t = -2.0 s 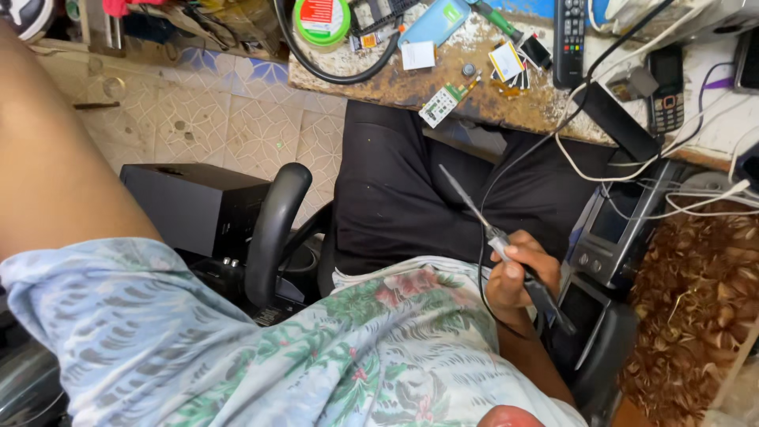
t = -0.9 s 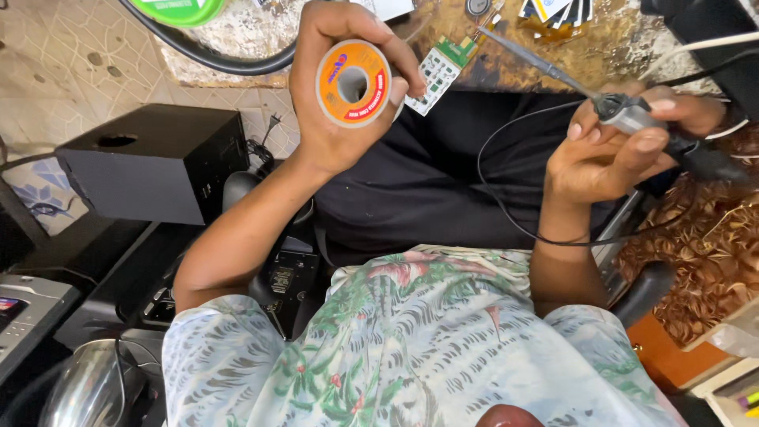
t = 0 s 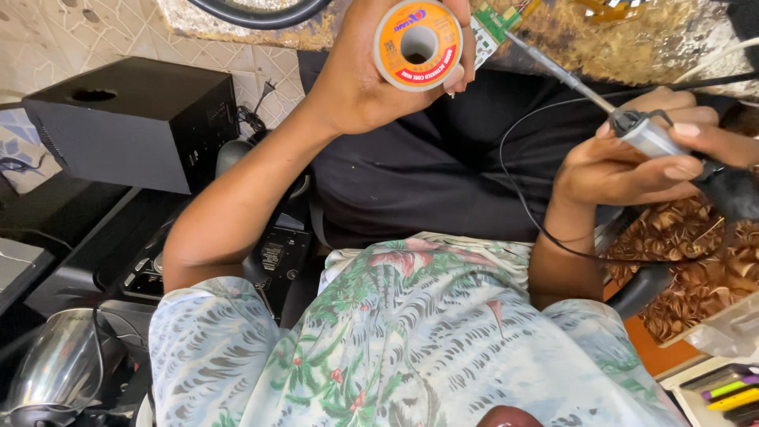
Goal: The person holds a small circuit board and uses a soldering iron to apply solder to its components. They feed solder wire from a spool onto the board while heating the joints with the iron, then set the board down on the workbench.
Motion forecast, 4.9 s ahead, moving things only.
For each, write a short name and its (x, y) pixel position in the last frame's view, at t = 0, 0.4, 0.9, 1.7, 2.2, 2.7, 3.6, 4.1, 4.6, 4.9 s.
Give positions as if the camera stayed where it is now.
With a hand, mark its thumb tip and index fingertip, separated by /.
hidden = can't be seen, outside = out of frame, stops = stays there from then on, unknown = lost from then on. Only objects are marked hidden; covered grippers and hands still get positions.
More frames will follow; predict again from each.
soldering iron: (640, 132) (631, 135) (625, 136) (615, 138) (608, 138) (616, 141) (619, 180) (651, 216) outside hidden
solder wire spool with orange label: (417, 44) (431, 56) (435, 59) (435, 60) (422, 47) (421, 47) (275, 92) outside outside outside
left hand: (455, 78)/(463, 26) (478, 86)/(472, 41) (479, 89)/(473, 43) (479, 88)/(473, 43) (475, 69)/(464, 25) (474, 68)/(462, 20) (341, 96)/(279, 34) outside outside (337, 17)/outside
right hand: (653, 133)/(678, 150) (665, 157)/(661, 136) (652, 165)/(654, 144) (634, 171)/(644, 145) (621, 170)/(636, 143) (632, 176)/(638, 145) (642, 218)/(650, 182) (674, 270)/(686, 215) outside unknown

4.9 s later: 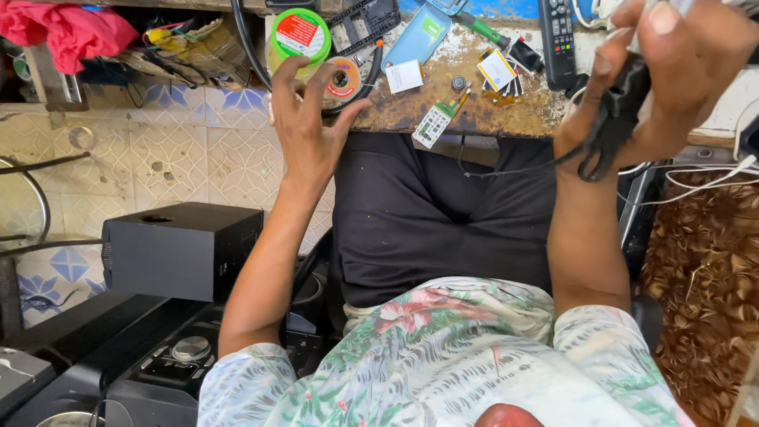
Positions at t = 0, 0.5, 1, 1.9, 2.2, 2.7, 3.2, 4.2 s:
soldering iron: (646, 36) (575, 146) (534, 125) (523, 126) (520, 124) (520, 126) (518, 124) (524, 127)
left hand: (364, 96)/(333, 68) (431, 131)/(418, 114) (450, 132)/(434, 107) stops
right hand: (623, 52)/(650, 23) (599, 167)/(604, 154) (558, 125)/(553, 127) (543, 133)/(540, 130) (538, 126)/(539, 129) (538, 128)/(540, 132) (536, 124)/(539, 128) (543, 129)/(546, 133)

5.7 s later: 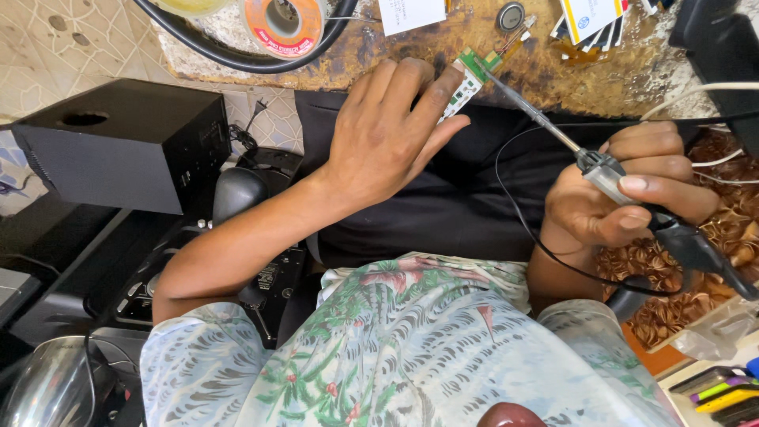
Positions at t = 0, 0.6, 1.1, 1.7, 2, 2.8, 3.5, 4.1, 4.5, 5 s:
soldering iron: (605, 174) (602, 171) (608, 170) (605, 168) (604, 165) (596, 167) (597, 165) (592, 165) (596, 164) (606, 165)
right hand: (641, 214)/(635, 186) (639, 211)/(632, 182) (641, 209)/(634, 182) (638, 204)/(633, 181) (638, 202)/(633, 179) (631, 203)/(627, 179) (629, 195)/(626, 179) (627, 198)/(624, 177) (629, 199)/(627, 177) (639, 195)/(634, 175)

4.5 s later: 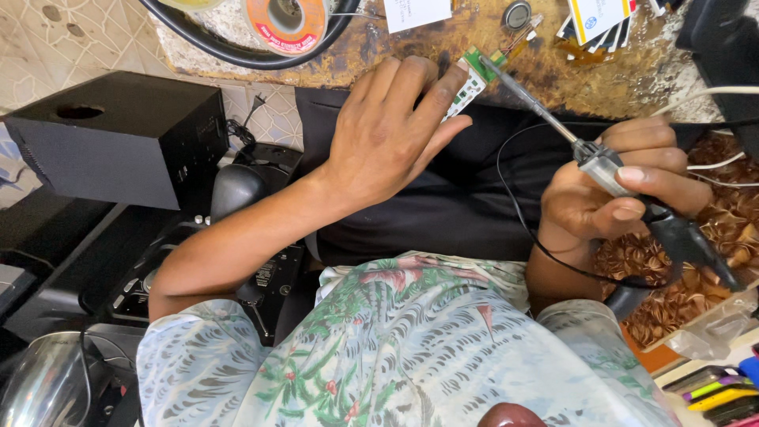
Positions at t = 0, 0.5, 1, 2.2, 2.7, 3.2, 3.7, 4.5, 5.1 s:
soldering iron: (602, 167) (612, 168) (608, 168) (614, 172) (627, 174) (651, 182) (664, 187) (652, 174) (651, 174)
small white-backed LCD screen with ribbon cable: (417, 12) (417, 12) (417, 12) (417, 12) (417, 12) hidden hidden (440, 74) (444, 76)
left hand: (473, 115)/(459, 70) (473, 114)/(459, 70) (473, 115)/(459, 70) (470, 114)/(459, 69) (470, 119)/(458, 71) (426, 56)/(425, 21) (433, 46)/(427, 41) (436, 100)/(445, 75) (443, 82)/(457, 37)
right hand: (635, 203)/(633, 181) (646, 199)/(640, 179) (645, 206)/(639, 178) (652, 209)/(641, 180) (659, 213)/(642, 184) (695, 217)/(654, 187) (716, 223)/(677, 198) (708, 214)/(649, 184) (706, 215)/(648, 183)

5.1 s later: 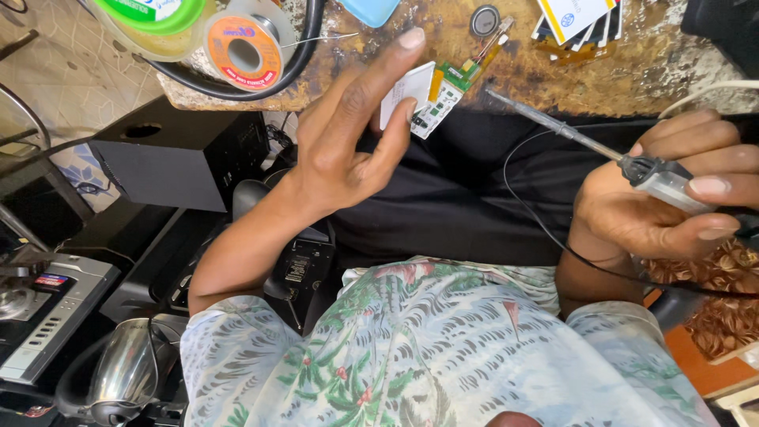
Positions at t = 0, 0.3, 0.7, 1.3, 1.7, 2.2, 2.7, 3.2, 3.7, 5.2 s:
soldering iron: (659, 181) (659, 179) (668, 177) (664, 174) (665, 171) (664, 172) (664, 188) (660, 184) (656, 192) (643, 205)
small white-backed LCD screen with ribbon cable: (409, 93) (424, 83) (427, 103) (418, 87) (443, 96) (438, 90) (434, 87) (431, 87) (430, 86) (449, 73)
left hand: (410, 98)/(410, 56) (429, 116)/(421, 75) (410, 126)/(426, 102) (393, 109)/(435, 101) (410, 115)/(422, 120) (401, 103)/(423, 111) (398, 100)/(423, 110) (404, 103)/(422, 104) (407, 101)/(420, 96) (423, 88)/(440, 89)
right hand: (722, 233)/(661, 191) (722, 230)/(675, 189) (724, 221)/(673, 185) (725, 209)/(656, 187) (722, 201)/(654, 186) (723, 206)/(653, 192) (715, 209)/(656, 210) (690, 181)/(672, 206) (656, 151)/(719, 205) (738, 273)/(676, 242)

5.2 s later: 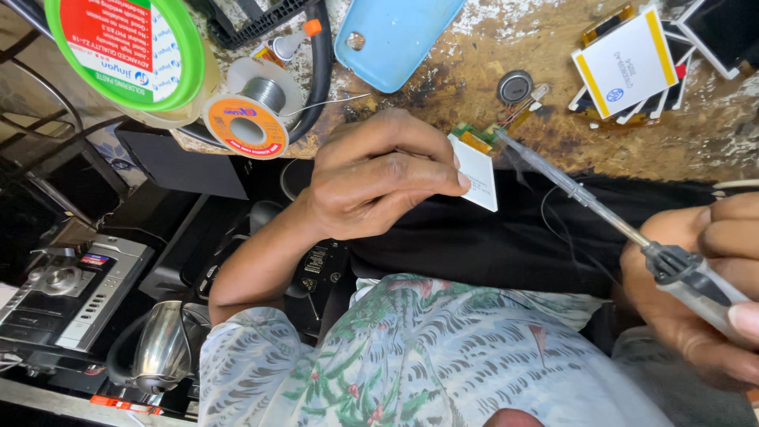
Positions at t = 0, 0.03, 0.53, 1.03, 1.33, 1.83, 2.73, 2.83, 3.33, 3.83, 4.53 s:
soldering iron: (688, 276) (688, 277) (687, 274) (681, 271) (684, 267) (682, 268) (656, 268) (653, 266) (647, 271) (652, 272) (655, 272)
right hand: outside/(722, 322) outside/(722, 324) outside/(715, 311) outside/(704, 303) (758, 361)/(705, 307) (758, 377)/(700, 298) (715, 356)/(689, 292) (601, 283)/(607, 250) (704, 380)/(697, 307) (710, 382)/(690, 303) (714, 376)/(689, 302)

